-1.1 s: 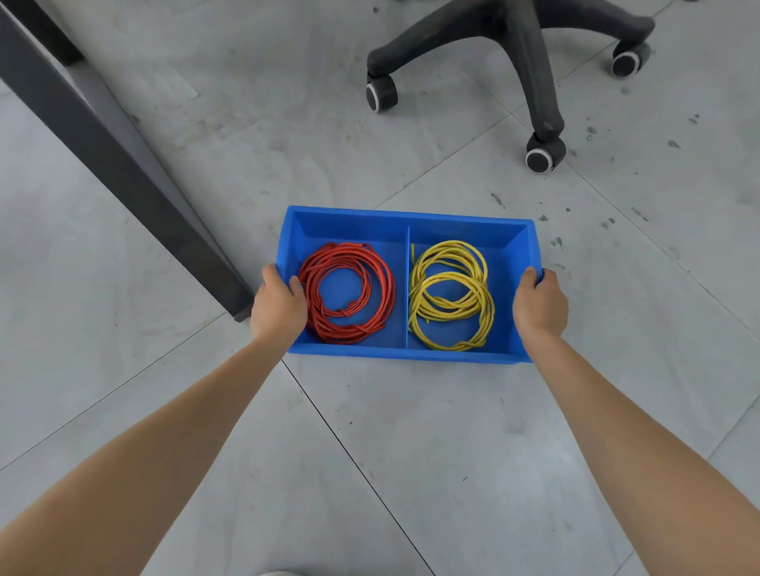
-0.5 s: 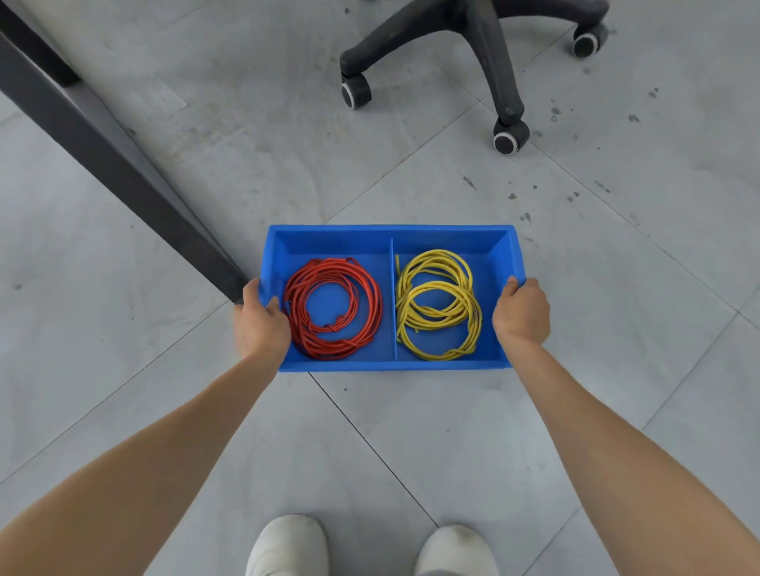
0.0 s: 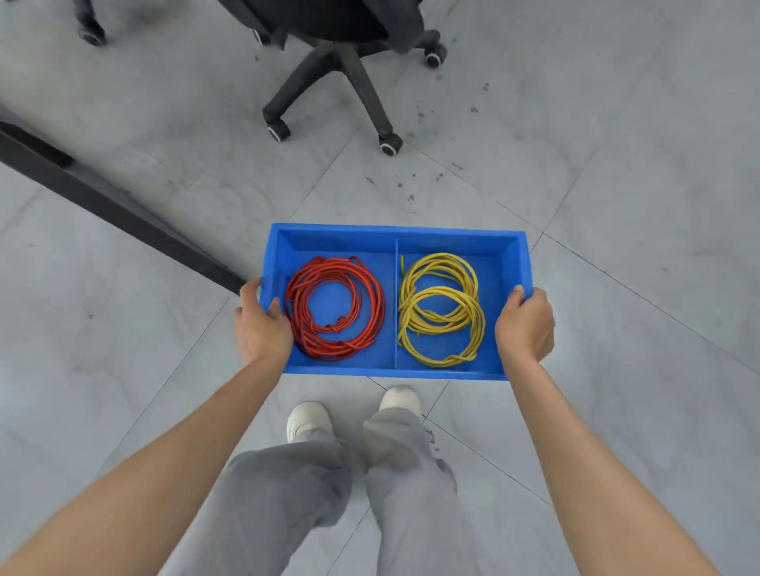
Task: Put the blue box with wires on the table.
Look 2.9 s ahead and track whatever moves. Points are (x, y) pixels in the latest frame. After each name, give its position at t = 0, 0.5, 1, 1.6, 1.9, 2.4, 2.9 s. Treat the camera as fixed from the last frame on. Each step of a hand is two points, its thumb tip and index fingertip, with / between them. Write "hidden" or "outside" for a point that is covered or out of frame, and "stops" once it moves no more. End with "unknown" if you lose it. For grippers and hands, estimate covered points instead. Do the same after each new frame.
blue box with red and yellow wires: (397, 302) hidden hidden hidden hidden outside outside
left hand: (271, 299)/(261, 281) outside unknown

